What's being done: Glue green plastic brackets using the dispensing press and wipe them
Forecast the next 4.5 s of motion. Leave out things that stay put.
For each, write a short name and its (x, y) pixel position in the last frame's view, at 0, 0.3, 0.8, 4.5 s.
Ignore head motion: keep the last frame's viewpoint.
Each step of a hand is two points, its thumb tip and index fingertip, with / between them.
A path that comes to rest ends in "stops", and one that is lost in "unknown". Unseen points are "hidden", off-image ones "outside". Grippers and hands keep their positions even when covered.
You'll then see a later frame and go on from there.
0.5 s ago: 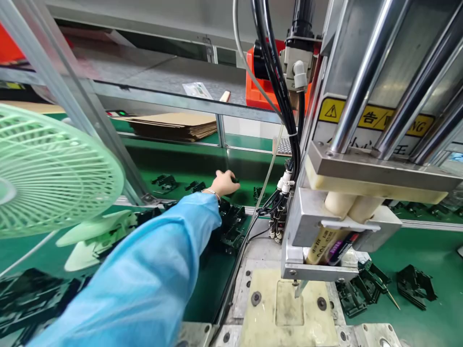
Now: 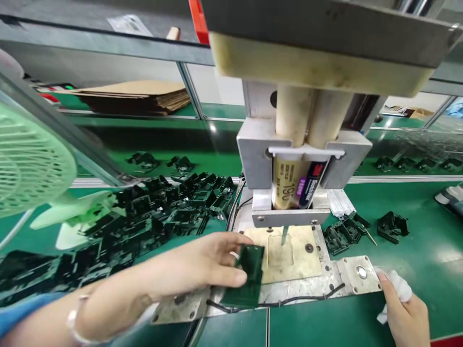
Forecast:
green plastic bracket: (245, 275) (280, 248) stops
crumpled white wiping cloth: (396, 291) (394, 290) (379, 271) (385, 275)
left hand: (247, 275)/(255, 247) (288, 265)/(281, 234) unknown
right hand: (377, 277)/(375, 288) (376, 276)/(374, 282) (360, 262)/(361, 259) (362, 263)/(363, 258)

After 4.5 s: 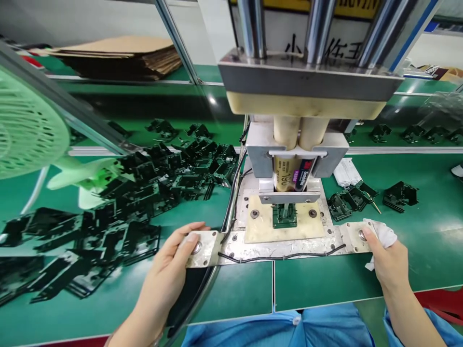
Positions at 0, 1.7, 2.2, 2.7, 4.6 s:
green plastic bracket: (284, 215) hidden (244, 138) hidden hidden
green plastic bracket: hidden hidden hidden (221, 191) (284, 212)

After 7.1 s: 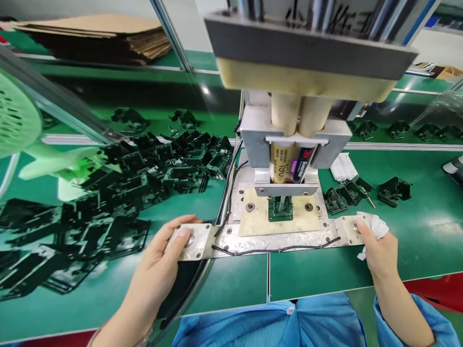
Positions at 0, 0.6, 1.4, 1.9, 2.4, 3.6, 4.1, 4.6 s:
green plastic bracket: (280, 208) (280, 208) (260, 265) (259, 340) (267, 292) hidden (237, 129) hidden
crumpled white wiping cloth: (375, 228) (376, 230) (375, 229) (306, 304) (366, 287) hidden hidden (384, 246)
right hand: (355, 220)/(356, 217) (356, 221)/(358, 218) (361, 224)/(362, 222) outside/(313, 329) (346, 284)/(348, 283) unknown

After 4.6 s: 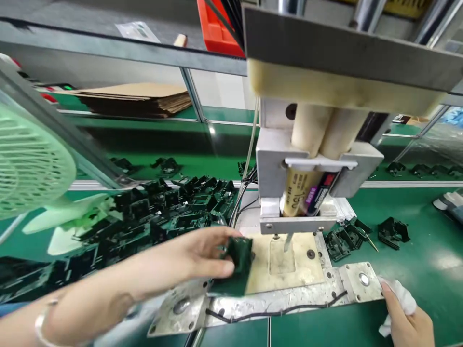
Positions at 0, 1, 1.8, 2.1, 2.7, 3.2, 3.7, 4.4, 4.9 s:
green plastic bracket: (234, 266) (284, 257) stops
crumpled white wiping cloth: (402, 301) (385, 276) stops
left hand: (245, 278)/(253, 252) (209, 290)/(207, 274) (200, 284)/(200, 267) (192, 282)/(198, 274) stops
right hand: (380, 287)/(381, 296) (365, 263)/(368, 263) (362, 267)/(367, 263) (364, 267)/(369, 268) (363, 266)/(371, 272) (362, 266)/(370, 269) (362, 266)/(368, 272) (362, 266)/(366, 264) (363, 266)/(367, 263)

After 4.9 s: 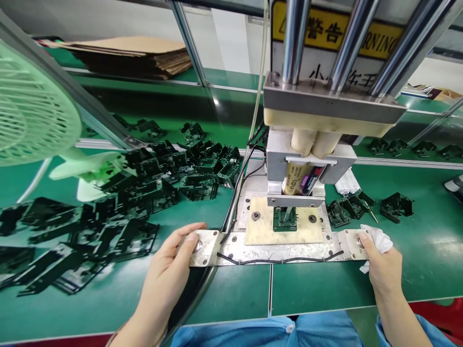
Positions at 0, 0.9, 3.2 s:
left hand: (200, 232)/(204, 227) (211, 227)/(204, 214) (223, 182)/(233, 168)

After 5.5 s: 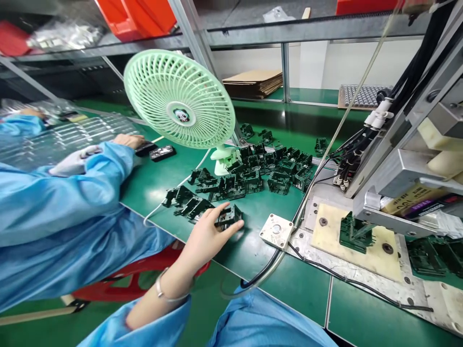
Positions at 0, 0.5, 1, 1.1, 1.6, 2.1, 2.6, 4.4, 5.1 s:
green plastic bracket: (356, 233) (356, 233) (356, 233) (356, 233) (356, 233) (356, 233) (356, 233) outside (356, 319)
green plastic bracket: (229, 218) (237, 207) (245, 202) stops
left hand: (242, 220)/(229, 203) (245, 214)/(224, 196) (253, 206)/(240, 199) (268, 213)/(259, 204) (291, 224)/(291, 220) (290, 224)/(290, 220) (290, 224)/(290, 220) (399, 321)/outside outside/(361, 285)

